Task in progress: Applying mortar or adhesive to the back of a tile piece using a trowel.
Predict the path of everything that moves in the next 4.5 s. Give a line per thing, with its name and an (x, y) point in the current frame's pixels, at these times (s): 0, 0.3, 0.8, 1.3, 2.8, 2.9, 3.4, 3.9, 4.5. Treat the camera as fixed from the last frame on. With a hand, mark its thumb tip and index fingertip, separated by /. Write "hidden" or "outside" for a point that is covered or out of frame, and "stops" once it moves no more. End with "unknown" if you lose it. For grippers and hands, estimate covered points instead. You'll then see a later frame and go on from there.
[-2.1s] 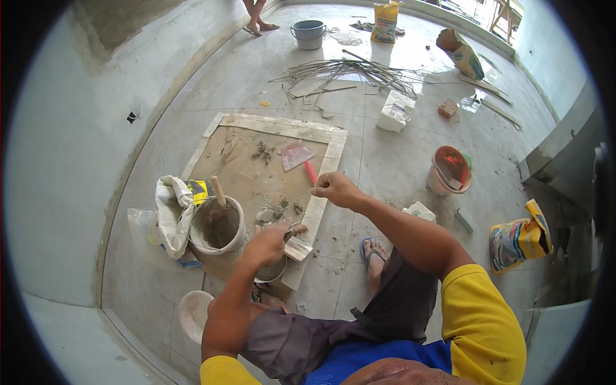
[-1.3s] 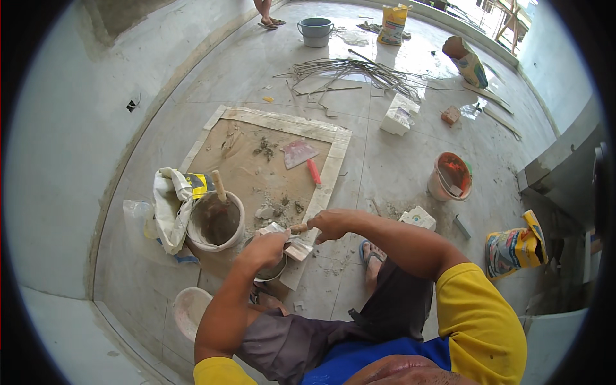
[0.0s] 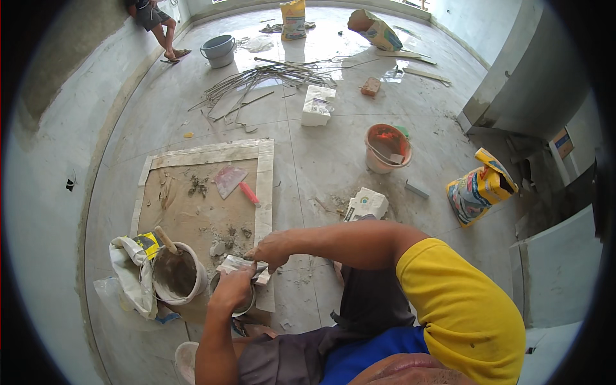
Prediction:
dark steel scraper blade: hidden hidden hidden (258, 258) (247, 248) (245, 256) (231, 238) (235, 234) (238, 228)
left hand: (245, 282)/(253, 266) (245, 283)/(251, 266) (246, 277)/(247, 260) (252, 273)/(229, 245) (251, 269)/(225, 235) (251, 269)/(224, 235) (253, 266)/(226, 236) (250, 266)/(232, 242) (250, 267)/(236, 242)
right hand: (275, 273)/(249, 257) (270, 274)/(265, 262) (269, 276)/(268, 263) (269, 258)/(271, 254) (246, 248)/(257, 247) (243, 248)/(253, 249) (240, 234)/(251, 238) (243, 229)/(250, 230) (242, 225)/(252, 224)

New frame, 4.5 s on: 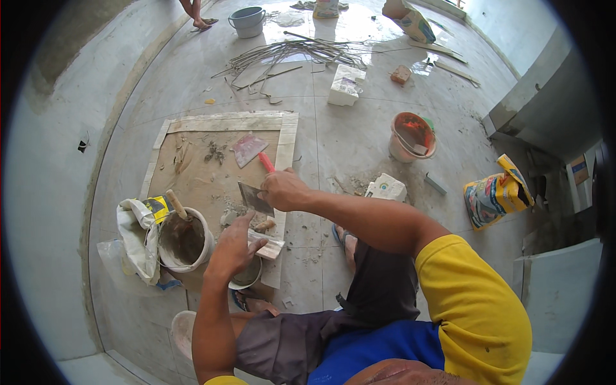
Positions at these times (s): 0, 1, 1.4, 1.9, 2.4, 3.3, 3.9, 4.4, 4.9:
dark steel scraper blade: (255, 198) (251, 202) (254, 198) (251, 208) (256, 202) (258, 200) (256, 209) (263, 208) (276, 202)
left hand: (264, 240)/(251, 212) (261, 242)/(247, 211) (262, 241)/(250, 215) (261, 242)/(248, 215) (262, 242)/(252, 215) (262, 241)/(252, 218) (262, 241)/(252, 218) (270, 240)/(265, 221) (277, 240)/(270, 210)
right hand: (260, 195)/(270, 195) (258, 196)/(267, 196) (257, 195)/(267, 195) (255, 199)/(265, 200) (256, 195)/(267, 196) (255, 192)/(265, 195) (257, 197)/(267, 197) (261, 191)/(270, 193) (274, 191)/(279, 191)

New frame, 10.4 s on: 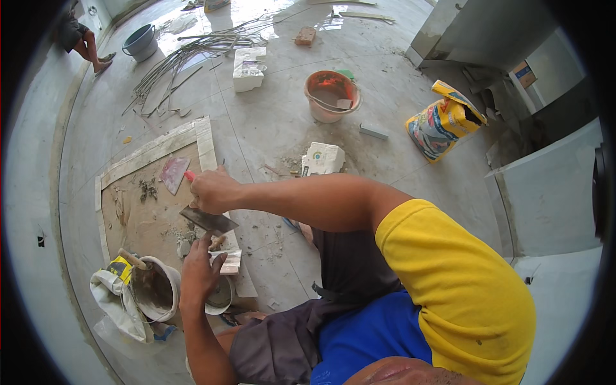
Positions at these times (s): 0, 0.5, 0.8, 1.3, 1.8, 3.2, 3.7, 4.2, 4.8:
dark steel scraper blade: (209, 219) (206, 218) (197, 214) (208, 214) (209, 235) (204, 246) (197, 258) (191, 226) (201, 229)
left hand: (223, 258)/(211, 233) (222, 258)/(210, 234) (220, 259)/(208, 235) (214, 267)/(200, 244) (219, 272)/(202, 253) (215, 275)/(203, 263) (192, 264)/(180, 263) (195, 262)/(183, 261) (223, 265)/(201, 269)
right hand: (193, 206)/(205, 202) (194, 208)/(205, 204) (195, 210)/(207, 203) (196, 209)/(205, 200) (199, 222)/(207, 214) (189, 222)/(202, 217) (200, 247)/(176, 233) (195, 219)/(191, 210) (214, 214)/(211, 212)

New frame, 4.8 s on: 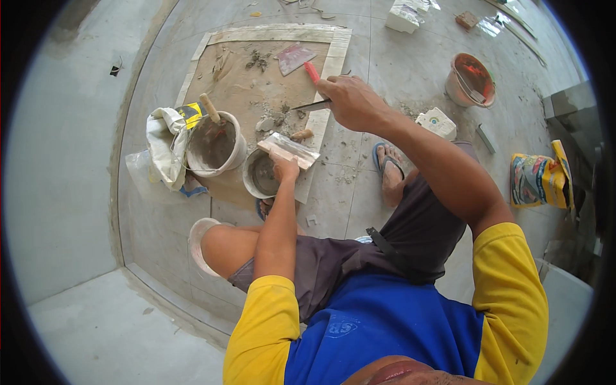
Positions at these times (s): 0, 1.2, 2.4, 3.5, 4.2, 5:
dark steel scraper blade: (311, 105) (327, 99) (329, 103) (326, 100) (322, 117) (321, 105)
large rectangular plastering trowel: (289, 150) (299, 117) (312, 127) stops
left hand: (293, 158)/(270, 150) (255, 100)/(292, 94) (271, 100)/(304, 99) (273, 101)/(306, 102) (273, 101)/(304, 104) (275, 101)/(304, 107)
right hand: (333, 99)/(331, 95) (333, 87)/(339, 83) (326, 88)/(327, 74) (325, 90)/(326, 75) (320, 101)/(319, 84) (320, 97)/(321, 83)

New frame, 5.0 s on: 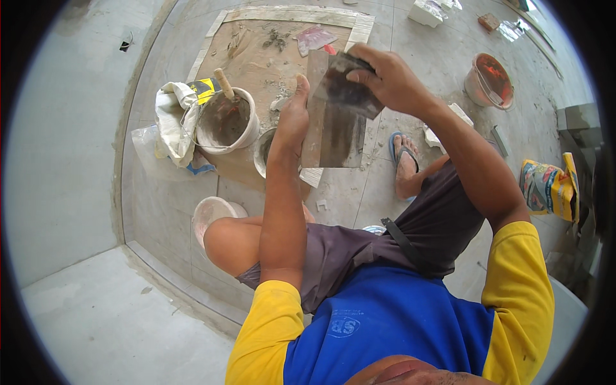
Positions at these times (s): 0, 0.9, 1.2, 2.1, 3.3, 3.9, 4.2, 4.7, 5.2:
dark steel scraper blade: (350, 86) (347, 91) (344, 97) (348, 88) (346, 96) (347, 92) (350, 84) (353, 78) (351, 87)
right hand: (350, 77)/(351, 64) (346, 83)/(344, 66) (344, 90)/(341, 73) (346, 81)/(343, 65) (342, 92)/(338, 77) (342, 87)/(341, 69) (348, 79)/(347, 65) (355, 65)/(355, 51) (353, 68)/(353, 56)

